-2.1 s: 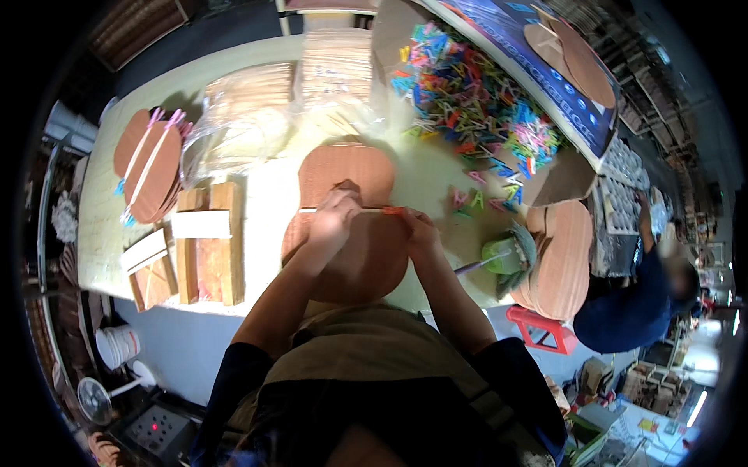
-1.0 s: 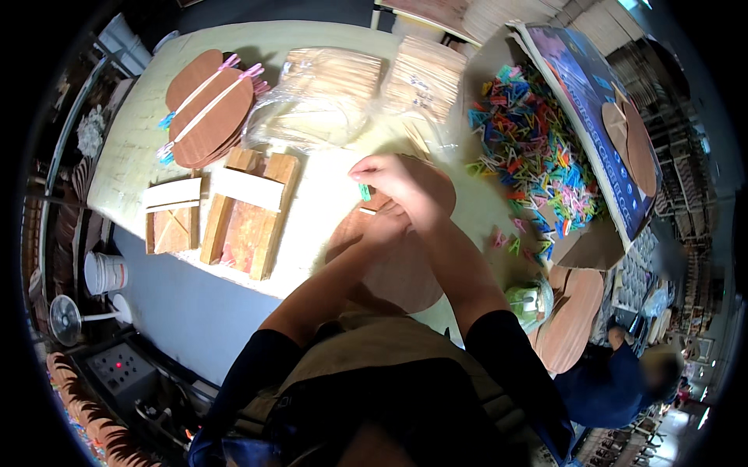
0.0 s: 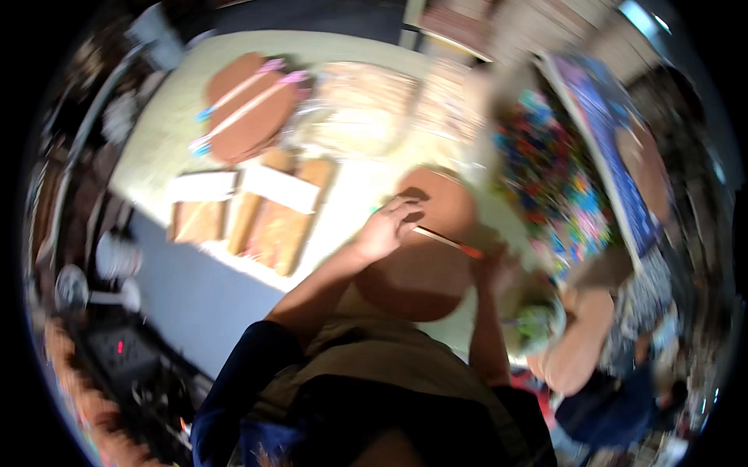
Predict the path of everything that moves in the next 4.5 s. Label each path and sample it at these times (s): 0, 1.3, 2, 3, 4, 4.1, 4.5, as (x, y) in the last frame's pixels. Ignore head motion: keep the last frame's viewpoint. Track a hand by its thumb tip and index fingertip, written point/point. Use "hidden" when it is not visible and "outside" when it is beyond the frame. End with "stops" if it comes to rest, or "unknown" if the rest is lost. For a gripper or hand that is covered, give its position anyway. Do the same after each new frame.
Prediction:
guitar-shaped wooden panel: (423, 245) (423, 245) (423, 245) (423, 245) (423, 245) (419, 249) (336, 160)
short wooden brace strip: (430, 235) (430, 235) (430, 235) (430, 235) (430, 235) (425, 231) (335, 135)
long wooden brace strip: hidden hidden (417, 266) (408, 263) (413, 265) (413, 265) (334, 175)
orange clothespin: (470, 251) (470, 251) (470, 251) (470, 251) (470, 251) (470, 250) (395, 133)
green clothespin: (376, 209) (376, 209) (376, 209) (376, 209) (376, 209) (380, 212) (273, 139)
pink clothespin: hidden hidden (472, 286) hidden (473, 286) (474, 287) (417, 171)
lime green clothespin: (531, 265) (531, 265) (531, 265) (444, 202) (354, 242) (352, 240) (253, 182)
left hand: (414, 226)/(418, 213) (305, 217)/(303, 203) (408, 264)/(411, 264) (413, 265)/(416, 261) (359, 281)/(350, 269) (360, 284)/(354, 278) (284, 231)/(283, 225)
right hand: (489, 256)/(503, 245) (477, 257)/(482, 255) (480, 288)/(476, 286) (437, 201)/(450, 194) (595, 332)/(609, 331) (594, 345)/(607, 345) (594, 359)/(604, 364)

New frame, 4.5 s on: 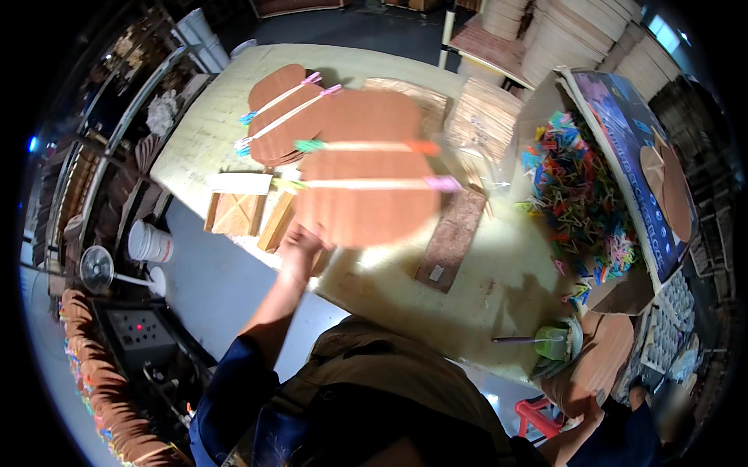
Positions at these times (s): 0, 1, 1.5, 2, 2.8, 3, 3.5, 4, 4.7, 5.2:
guitar-shaped wooden panel: (367, 169) hidden hidden hidden (289, 110) stops
guitar-shaped wooden panel: (598, 362) (595, 363) (597, 366) (533, 465) (458, 269) (441, 255) stops
short wooden brace strip: (367, 146) hidden hidden hidden (283, 94) stops
long wooden brace strip: (365, 183) hidden hidden hidden (289, 112) stops
orange clothespin: (423, 147) hidden hidden hidden (319, 77) stops
green clothespin: (310, 146) hidden hidden hidden (249, 112) stops
pink clothespin: (442, 183) hidden hidden hidden (336, 90) stops
lime green clothespin: (289, 183) hidden hidden hidden (242, 136) stops
blue clothespin: hidden hidden hidden hidden hidden hidden hidden hidden (506, 261) (488, 259)
left hand: (314, 232)/(313, 226) (518, 365)/(551, 359) (533, 383)/(562, 379) (506, 388)/(525, 390) (407, 272)/(409, 264) (393, 263)/(395, 259) (359, 251)/(352, 237) (305, 203)/(308, 204) (448, 241)/(448, 242) (456, 246)/(455, 246)
right hand: (610, 389)/(619, 395) (592, 398)/(596, 405) (598, 400)/(592, 405) outside (485, 328)/(486, 330) (474, 309)/(476, 304) (535, 215)/(559, 207) (523, 260)/(529, 255) (514, 262)/(511, 262) (495, 267)/(492, 267)

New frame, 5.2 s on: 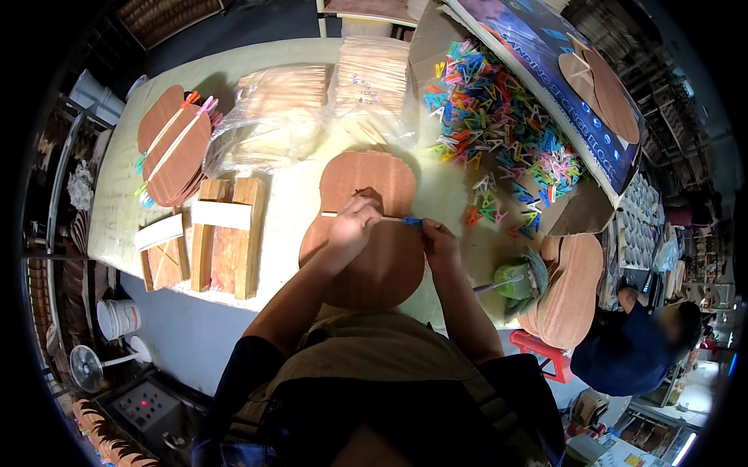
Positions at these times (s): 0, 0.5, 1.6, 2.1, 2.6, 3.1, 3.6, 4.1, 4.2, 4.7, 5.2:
long wooden brace strip: hidden hidden hidden hidden hidden hidden (165, 243) (350, 255) (359, 260) stops
yellow-green clothespin: hidden hidden (349, 164) (321, 215) (314, 213) stops
lime green clothespin: hidden hidden hidden hidden hidden hidden hidden (450, 244) (447, 255) (429, 257) (435, 258)
left hand: (376, 217)/(374, 218) (377, 219)/(376, 218) (380, 219)/(380, 216) (379, 213)/(386, 212) (379, 218)/(377, 218) (177, 238)/(176, 241) (158, 245)/(158, 245) (328, 257)/(334, 251) (346, 263)/(352, 257) (355, 256)/(358, 255) (356, 255)/(358, 255)
right hand: (427, 223)/(424, 224) (437, 217)/(440, 213) (352, 166)/(369, 155) (308, 212)/(306, 210) (472, 202)/(494, 194) (456, 227)/(464, 225) (455, 232)/(460, 230) (462, 239)/(459, 238) (460, 253)/(458, 253) (446, 260)/(439, 258) (450, 221)/(458, 214)

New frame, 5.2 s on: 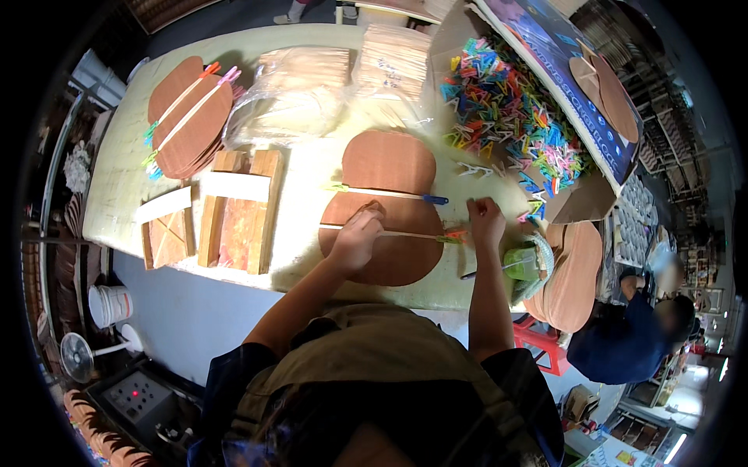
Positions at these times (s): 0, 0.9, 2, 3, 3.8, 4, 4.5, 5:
guitar-shaped wooden panel: (385, 209) (385, 209) (226, 124) (186, 110) stops
short wooden brace strip: (386, 193) (386, 193) (215, 105) (177, 94) stops
long wooden brace strip: (383, 232) (384, 232) (232, 139) (185, 112) stops
blue clothespin: (435, 200) hidden (271, 75) (209, 66) stops
yellow-green clothespin: (337, 187) (337, 187) (166, 139) (145, 126) stops
lime green clothespin: (448, 239) hidden (306, 100) (231, 75) stops
mint green clothespin: hidden (320, 227) (170, 187) (144, 157) stops
left hand: (376, 232)/(378, 230) (382, 233)/(389, 225) (205, 206)/(206, 202) (454, 240)/(468, 225) (520, 315)/(547, 301) (520, 313)/(545, 301) stops
right hand: (463, 204)/(470, 198) (408, 184)/(405, 166) (568, 295)/(576, 297) (573, 296)/(582, 300) (581, 305)/(590, 312) (584, 304)/(583, 310) (591, 301)/(586, 306) (593, 298)/(587, 303)

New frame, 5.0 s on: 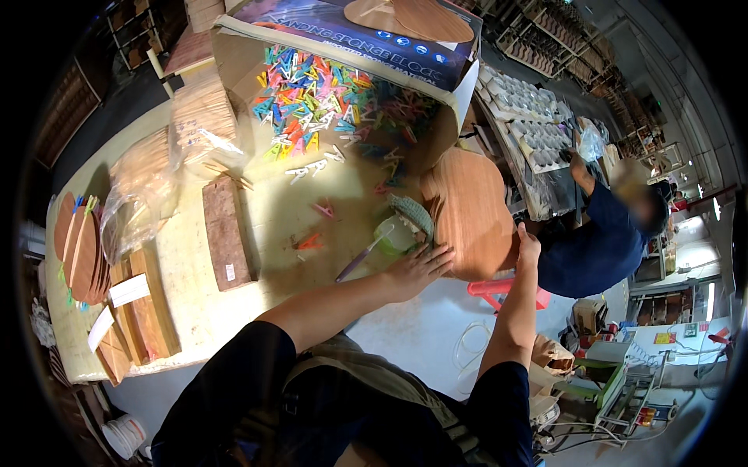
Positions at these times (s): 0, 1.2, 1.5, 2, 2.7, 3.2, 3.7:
guitar-shaped wooden panel: (471, 212) (233, 253) stops
short wooden brace strip: hidden hidden hidden hidden (141, 305) (221, 242) (224, 241)
orange clothespin: (309, 243) hidden hidden hidden hidden (281, 222) (268, 224)
left hand: (429, 279)/(449, 261) (201, 272)/(197, 260) (149, 295)/(146, 297) (137, 304)/(136, 304) (132, 308)/(135, 308) (225, 241)/(224, 241) (231, 238)/(229, 239)
right hand: (521, 224)/(519, 232) (311, 231)/(325, 226) (314, 231)/(321, 225) (318, 230)/(322, 219) (318, 227)/(324, 217) (299, 212)/(297, 214) (304, 216)/(310, 211)

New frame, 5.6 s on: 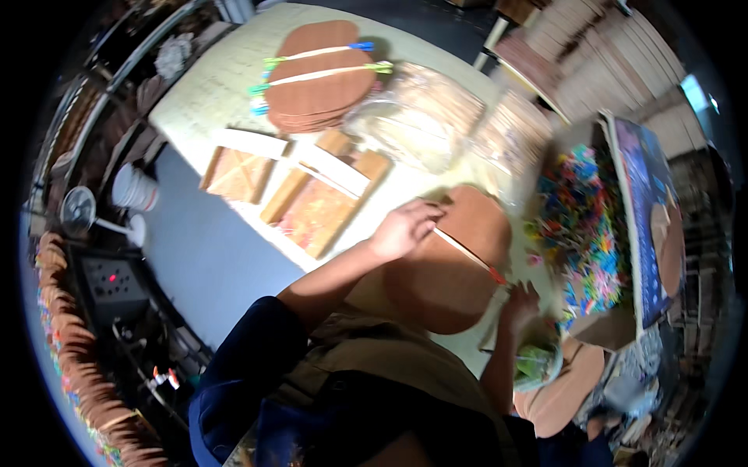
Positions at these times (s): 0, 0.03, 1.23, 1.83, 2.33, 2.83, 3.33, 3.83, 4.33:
long wooden brace strip: hidden hidden (358, 186) (441, 277) (441, 277) (439, 276) (427, 268) (436, 274) (440, 276)
white clothespin: hidden hidden (517, 295) (517, 295) (517, 286) (460, 263) (390, 235) (399, 244) (392, 241)
left hand: (430, 227)/(436, 217) (408, 215)/(412, 205) (339, 192)/(337, 193) (441, 278)/(442, 277) (444, 278)/(444, 277) (445, 279)/(446, 277) (445, 273)/(453, 270) (442, 279)/(448, 276) (388, 284)/(379, 265)
right hand: (515, 290)/(518, 286) (515, 292)/(518, 289) (484, 316)/(493, 300) (495, 316)/(493, 315) (514, 284)/(522, 273) (474, 235)/(480, 223) (380, 224)/(379, 223) (399, 232)/(401, 222) (559, 410)/(564, 425)

